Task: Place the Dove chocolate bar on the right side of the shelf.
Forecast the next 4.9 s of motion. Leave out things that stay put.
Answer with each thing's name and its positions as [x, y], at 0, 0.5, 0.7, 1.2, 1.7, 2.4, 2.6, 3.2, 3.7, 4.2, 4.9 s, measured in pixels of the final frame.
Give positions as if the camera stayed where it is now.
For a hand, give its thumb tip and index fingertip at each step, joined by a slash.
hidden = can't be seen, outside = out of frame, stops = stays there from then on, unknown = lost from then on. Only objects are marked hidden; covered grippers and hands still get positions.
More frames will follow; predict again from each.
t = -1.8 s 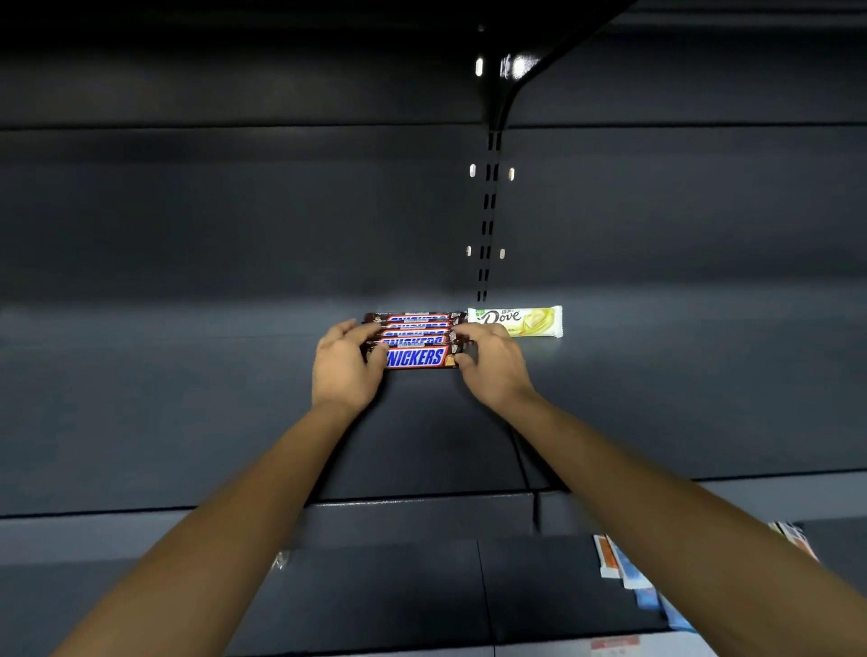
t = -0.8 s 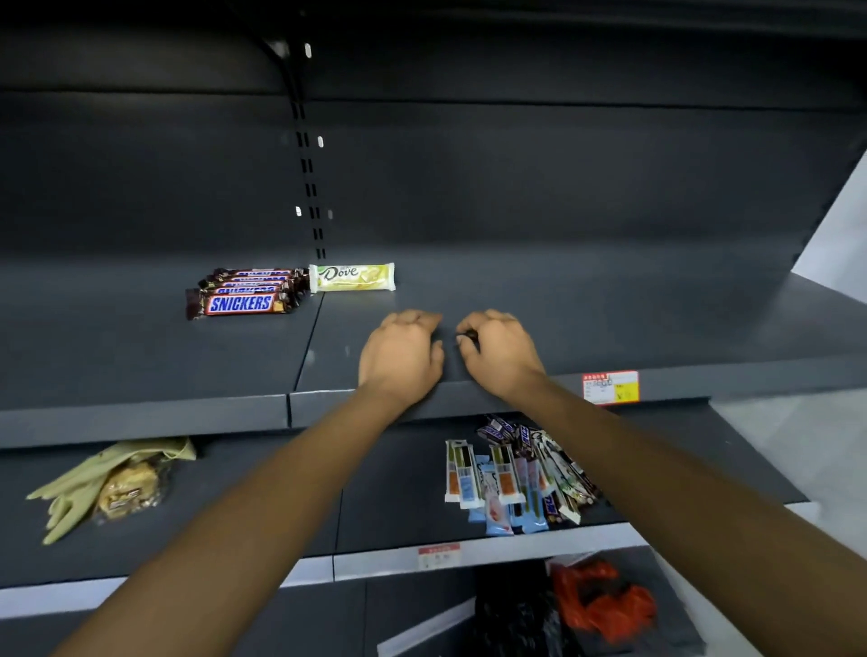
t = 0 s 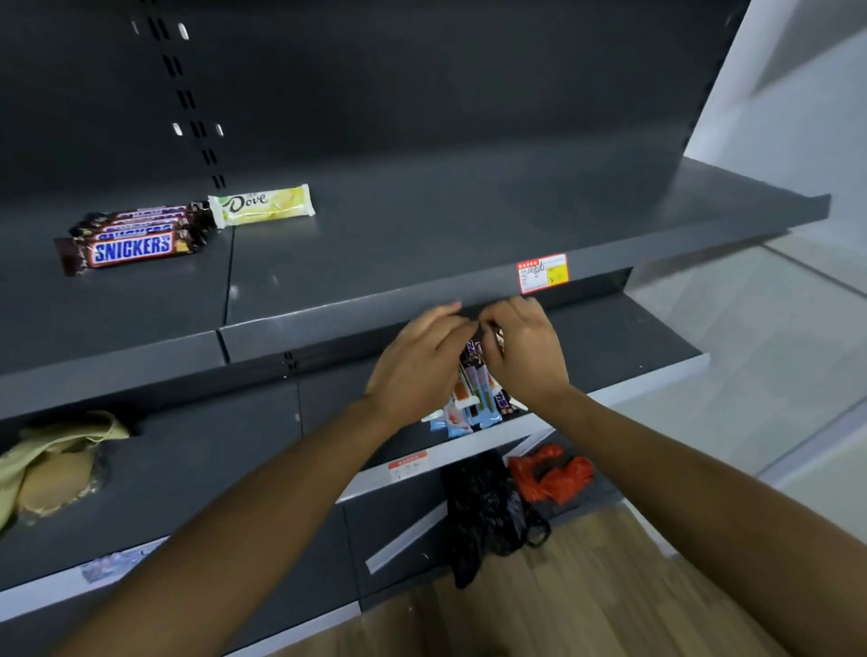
white Dove bar with blue and brown swirl: [423, 391] [423, 391] [423, 391] [423, 380] [433, 378] [414, 394] [416, 397] [410, 360] [367, 233] [373, 176] [375, 173]
white Dove bar with orange and brown swirl: [458, 381] [458, 381] [458, 381] [456, 367] [455, 371] [448, 385] [458, 390] [448, 372] [427, 271] [450, 176] [432, 170]
left hand: [450, 355]/[467, 323] [424, 397]/[419, 392] [424, 398]/[414, 401] [434, 392]/[410, 395] [439, 390]/[421, 395] [421, 408]/[400, 399] [417, 416]/[402, 393] [399, 383]/[387, 345] [368, 268]/[340, 222] [359, 213]/[349, 177] [364, 202]/[361, 174]
right hand: [492, 322]/[487, 329] [494, 370]/[487, 377] [471, 377]/[472, 372] [448, 388]/[456, 381] [441, 393]/[455, 382] [462, 412]/[483, 365] [476, 407]/[482, 374] [456, 381]/[452, 348] [469, 283]/[458, 252] [485, 197]/[479, 169] [461, 188]/[453, 163]

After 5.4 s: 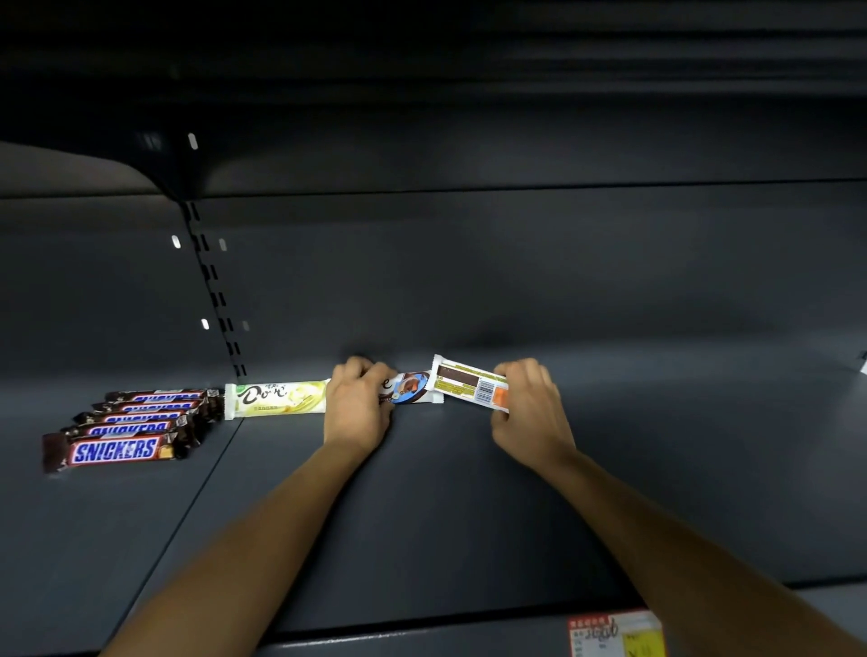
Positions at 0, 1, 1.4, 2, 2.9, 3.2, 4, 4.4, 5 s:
white Dove bar with blue and brown swirl: [396, 389] [377, 395] [377, 395] [377, 395] [392, 390] stops
white Dove bar with orange and brown swirl: [474, 385] [478, 385] [493, 374] [485, 381] [487, 384] [490, 381] [490, 383] [501, 381] [504, 383]
left hand: [385, 403]/[393, 375] [437, 373]/[445, 364] [463, 359]/[437, 329] [473, 375]/[488, 371] [412, 395]/[421, 377] [413, 402]/[417, 378] [398, 409]/[407, 388] [441, 397]/[448, 375] [439, 403]/[451, 384]
right hand: [505, 409]/[495, 377] [504, 383]/[499, 374] [512, 381]/[511, 375] [526, 396]/[482, 367] [502, 414]/[496, 384] [511, 394]/[495, 374] [536, 418]/[515, 392] [533, 369]/[552, 363] [535, 369]/[547, 365]

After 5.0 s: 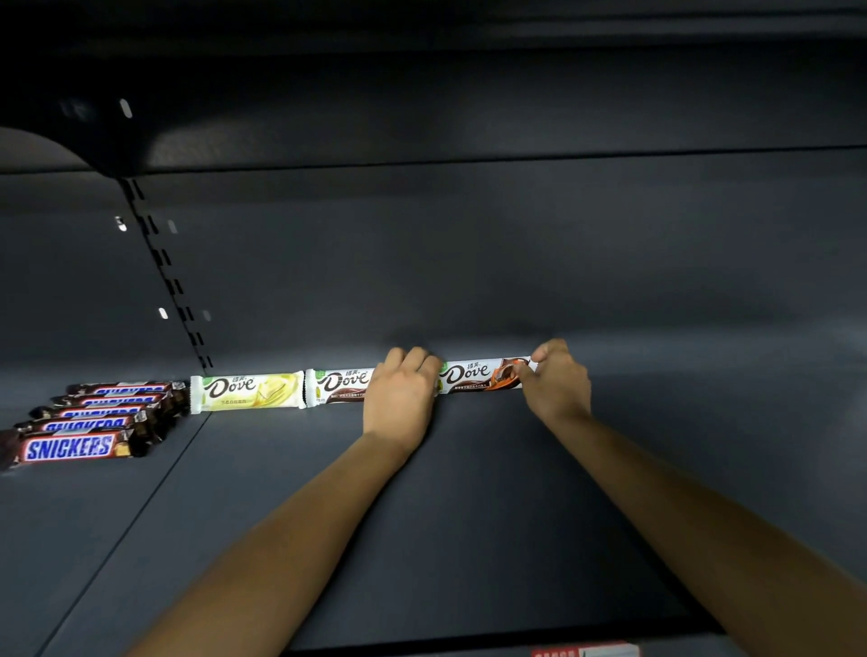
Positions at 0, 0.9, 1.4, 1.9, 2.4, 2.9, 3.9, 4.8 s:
left hand: [419, 397]/[432, 377] [399, 400]/[401, 377] [398, 408]/[402, 380] [431, 426]/[422, 386] [487, 583]/[488, 516] outside outside outside
right hand: [522, 361]/[536, 357] [521, 361]/[542, 355] [525, 364]/[545, 355] [495, 411]/[515, 374] [534, 568]/[541, 515] outside [548, 650]/outside outside

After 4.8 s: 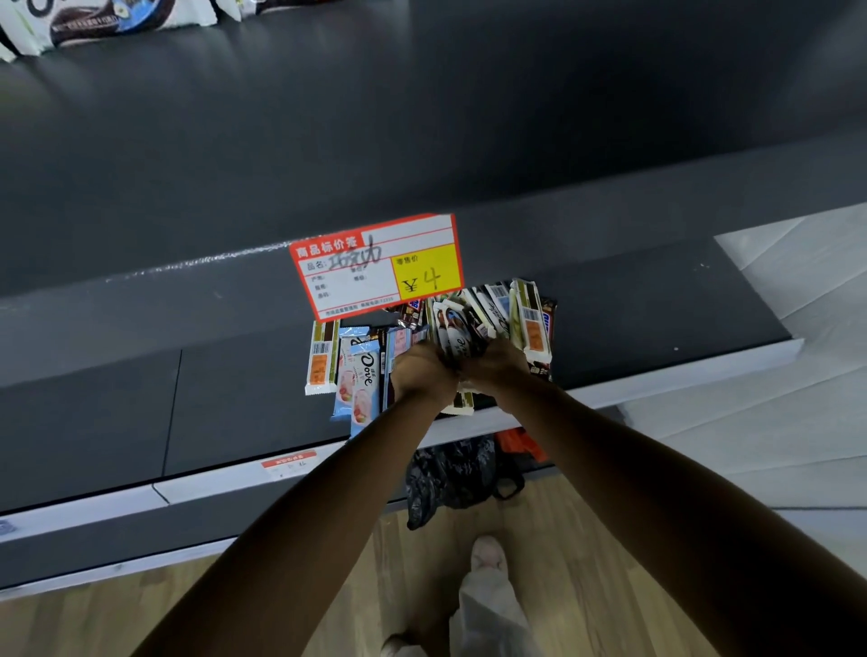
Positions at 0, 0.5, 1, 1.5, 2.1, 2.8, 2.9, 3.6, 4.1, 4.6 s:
white Dove bar with orange and brown swirl: hidden [441, 369] [431, 383] [371, 394] [44, 475] outside outside outside outside outside
white Dove bar with blue and brown swirl: [458, 332] [467, 344] [466, 357] [436, 376] [232, 409] outside outside outside outside outside
left hand: [447, 358]/[434, 354] [425, 372]/[419, 368] [425, 405]/[413, 366] [346, 433]/[345, 387] [35, 493]/outside [2, 35]/outside outside [273, 10]/outside [293, 28]/outside outside
right hand: [441, 353]/[464, 358] [461, 379]/[468, 375] [479, 400]/[489, 390] [486, 404]/[467, 353] [297, 431]/[260, 322] outside outside outside outside outside

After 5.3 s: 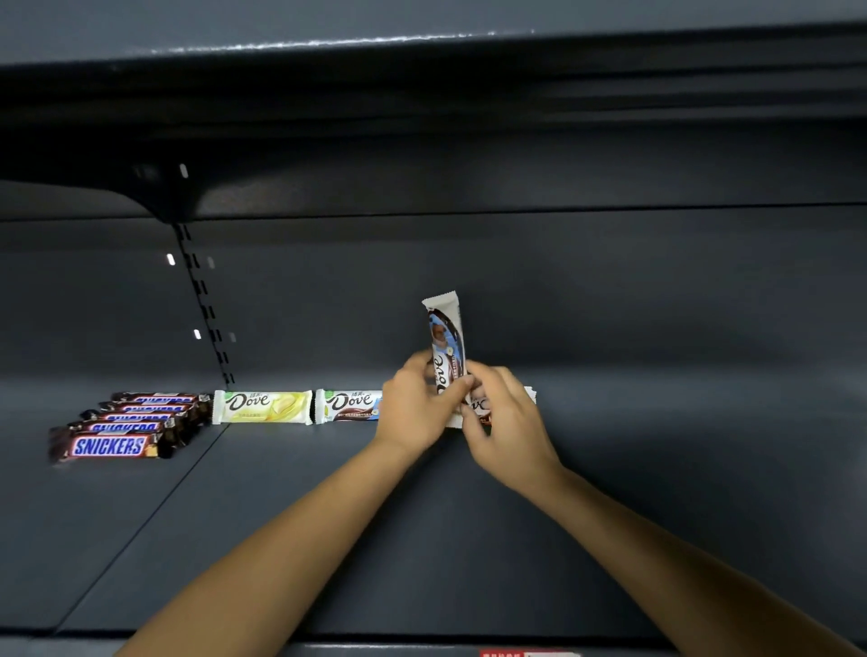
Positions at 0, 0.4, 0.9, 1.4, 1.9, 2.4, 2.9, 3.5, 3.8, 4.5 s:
white Dove bar with orange and brown swirl: [484, 404] [489, 406] [479, 406] [479, 408] [481, 409] [477, 421] stops
white Dove bar with blue and brown swirl: [447, 355] [379, 401] [372, 408] stops
left hand: [470, 377]/[452, 356] [357, 418]/[367, 385] [350, 421]/[366, 390] [355, 421]/[361, 392] [370, 413]/[372, 384] [410, 486]/[414, 454] outside outside outside outside
right hand: [468, 407]/[463, 365] [438, 416]/[432, 401] [430, 430]/[425, 421] [428, 438]/[422, 429] [420, 432]/[419, 420] [427, 472]/[427, 456] outside outside outside outside

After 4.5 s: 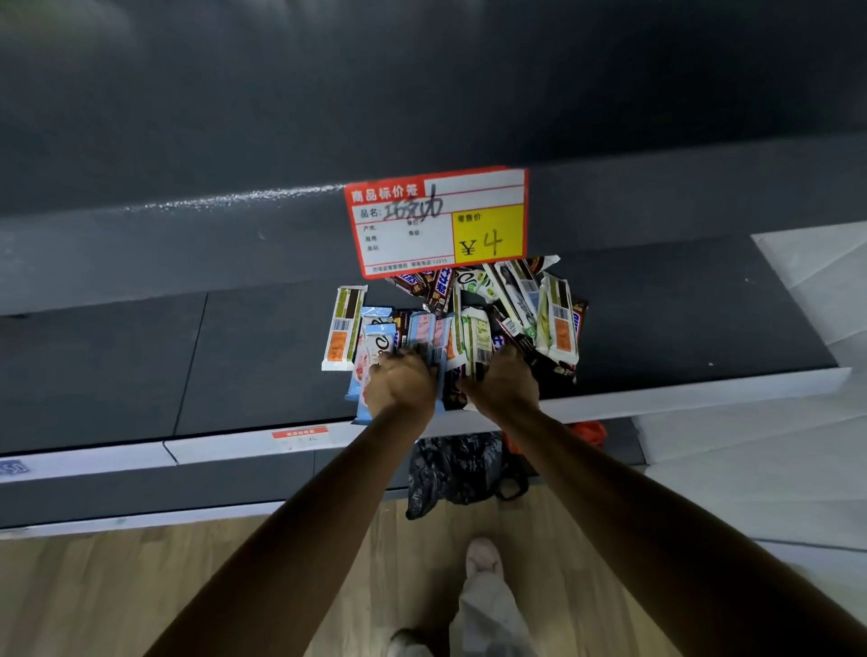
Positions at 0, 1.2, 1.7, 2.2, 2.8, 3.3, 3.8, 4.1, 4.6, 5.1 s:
light blue and pink Dove bar: [423, 345] [345, 370] [161, 369] [51, 140] outside outside outside outside outside outside
pale yellow-green Dove bars: [475, 343] [415, 354] [301, 353] outside outside outside outside outside outside outside
left hand: [417, 360]/[398, 359] [340, 401]/[331, 350] [137, 433]/[125, 314] outside outside outside outside outside outside outside
right hand: [459, 380]/[497, 358] [444, 404]/[441, 343] [324, 415]/[307, 316] unknown

